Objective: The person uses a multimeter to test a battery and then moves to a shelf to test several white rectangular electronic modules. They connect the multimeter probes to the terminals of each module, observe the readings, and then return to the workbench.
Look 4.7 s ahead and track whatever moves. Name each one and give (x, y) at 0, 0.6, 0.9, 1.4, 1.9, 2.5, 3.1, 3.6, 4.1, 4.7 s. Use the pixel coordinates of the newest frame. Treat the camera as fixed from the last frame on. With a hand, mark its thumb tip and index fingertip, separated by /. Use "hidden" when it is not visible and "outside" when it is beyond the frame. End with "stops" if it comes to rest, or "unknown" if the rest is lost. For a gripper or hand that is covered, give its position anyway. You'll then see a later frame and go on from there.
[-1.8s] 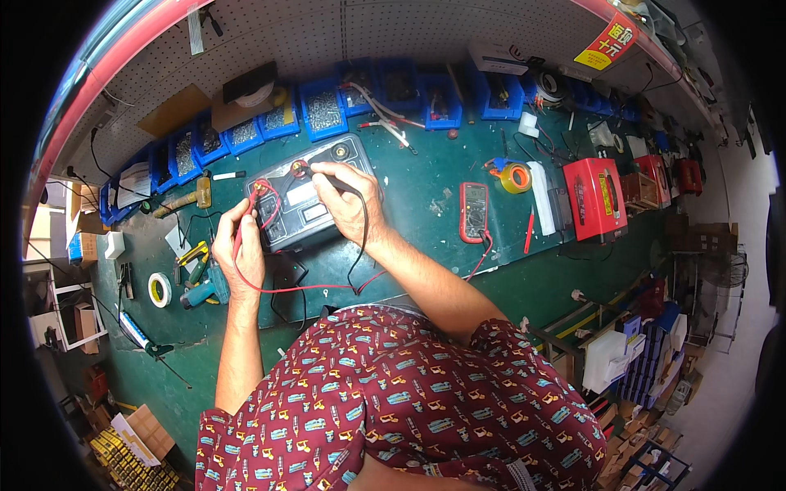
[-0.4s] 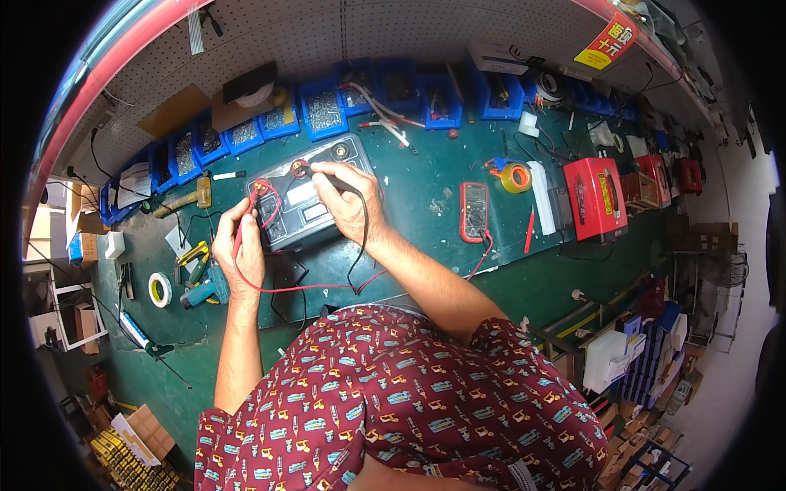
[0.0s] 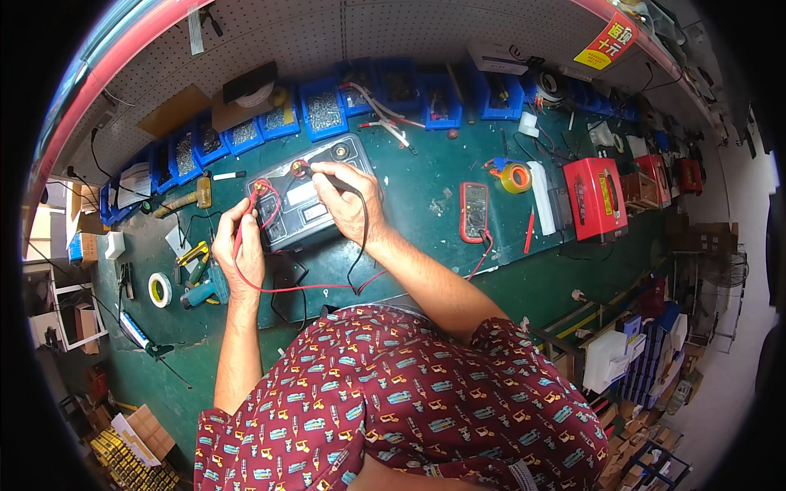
red digital multimeter: (473, 212) (473, 212) (473, 212) (473, 212) (473, 212) (473, 212) (473, 212) (466, 203) (515, 319) (509, 384)
red test probe: hidden (248, 212) (247, 212) (248, 211) (248, 211) (248, 211) (233, 225) (391, 255) (430, 273) (506, 305)
black test probe: (330, 178) (330, 178) (330, 178) (331, 178) (330, 178) (330, 178) (427, 199) (477, 220) (509, 330) (563, 340)
right hand: (320, 179)/(317, 167) (319, 179)/(317, 167) (319, 180)/(316, 167) (320, 179)/(317, 167) (319, 179)/(317, 167) (320, 179)/(317, 167) (416, 195)/(419, 175) (444, 229)/(476, 209) (495, 322)/(512, 326) (500, 381)/(500, 386)

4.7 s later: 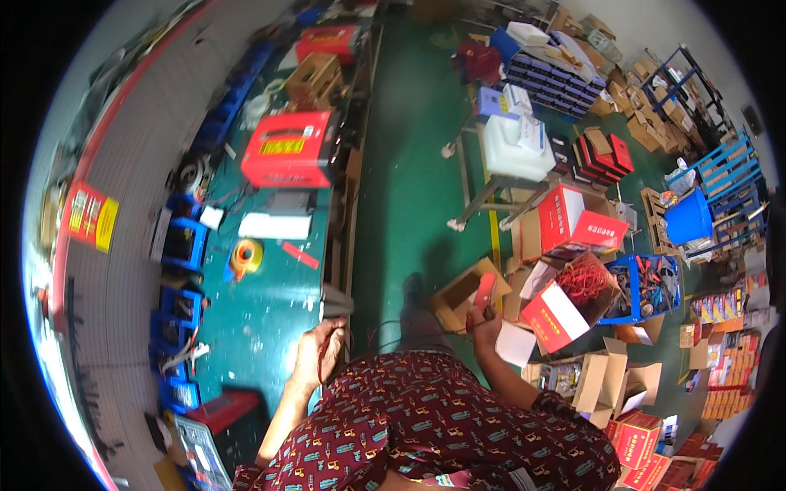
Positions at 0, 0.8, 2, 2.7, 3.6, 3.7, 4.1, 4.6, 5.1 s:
red digital multimeter: (483, 296) (472, 137) (437, 9) outside outside outside outside outside outside
red test probe: (328, 340) (428, 146) (415, 23) outside outside outside outside outside hidden
black test probe: (435, 235) (483, 150) (446, 13) outside outside outside outside outside outside
left hand: (339, 332)/(341, 323) (438, 143)/(433, 150) (422, 21)/(421, 24) outside outside outside outside outside outside
right hand: (473, 309)/(484, 304) (467, 151)/(477, 145) (438, 14)/(443, 13) outside outside outside outside outside outside

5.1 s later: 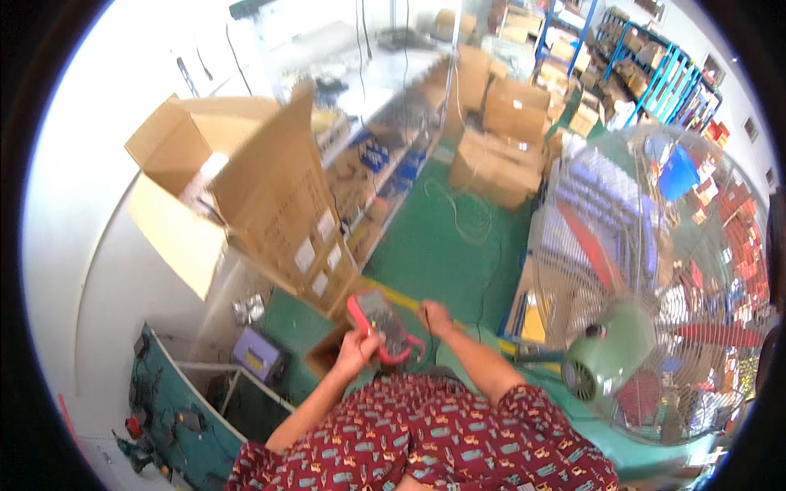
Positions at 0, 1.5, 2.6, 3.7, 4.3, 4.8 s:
red digital multimeter: (378, 325) (403, 141) (357, 103) (360, 96) stops
red test probe: hidden (380, 155) (339, 112) (410, 99) stops
black test probe: (426, 315) (447, 188) (460, 88) (429, 89) stops
left hand: (382, 334)/(385, 338) (408, 149)/(404, 150) (351, 109)/(342, 111) (414, 100)/(407, 95) stops
right hand: (418, 316)/(423, 318) (441, 183)/(443, 189) (456, 85)/(450, 85) (426, 90)/(422, 88) stops

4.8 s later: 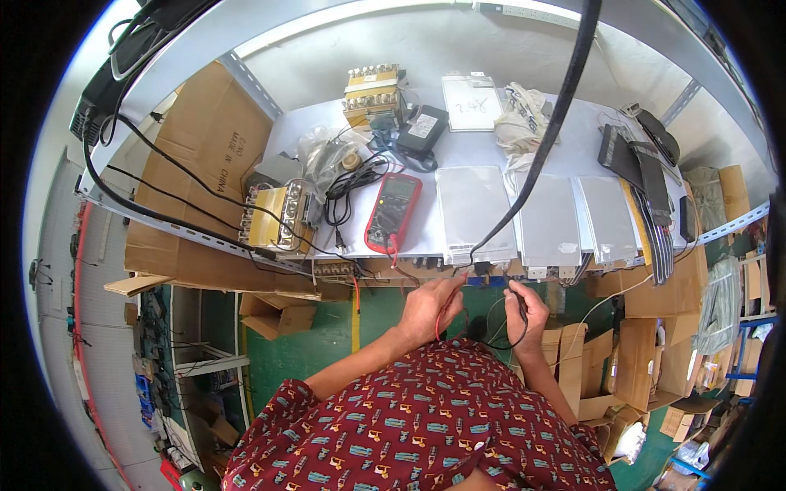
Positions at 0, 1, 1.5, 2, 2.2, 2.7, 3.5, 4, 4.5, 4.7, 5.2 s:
red test probe: (453, 292) (453, 296) (490, 293) (518, 290) (516, 290) (515, 298) (511, 289) (560, 293) (586, 294) stops
black test probe: (517, 298) (519, 299) (558, 302) (571, 299) (570, 296) (572, 298) (569, 296) (602, 305) (617, 301) (620, 299) (620, 294)
left hand: (458, 295)/(462, 278) (454, 293)/(461, 276) (492, 297)/(501, 280) (518, 294)/(527, 276) (518, 291)/(526, 275) (522, 290)/(530, 275) (515, 292)/(525, 276) (565, 294)/(577, 278) (589, 293)/(601, 278) stops
right hand: (510, 294)/(512, 283) (510, 292)/(512, 283) (550, 299)/(553, 288) (566, 296)/(570, 285) (566, 295)/(570, 284) (567, 297)/(569, 286) (565, 296)/(568, 285) (596, 299)/(600, 291) (614, 296)/(618, 287) (618, 292)/(623, 284) (618, 289)/(623, 281)

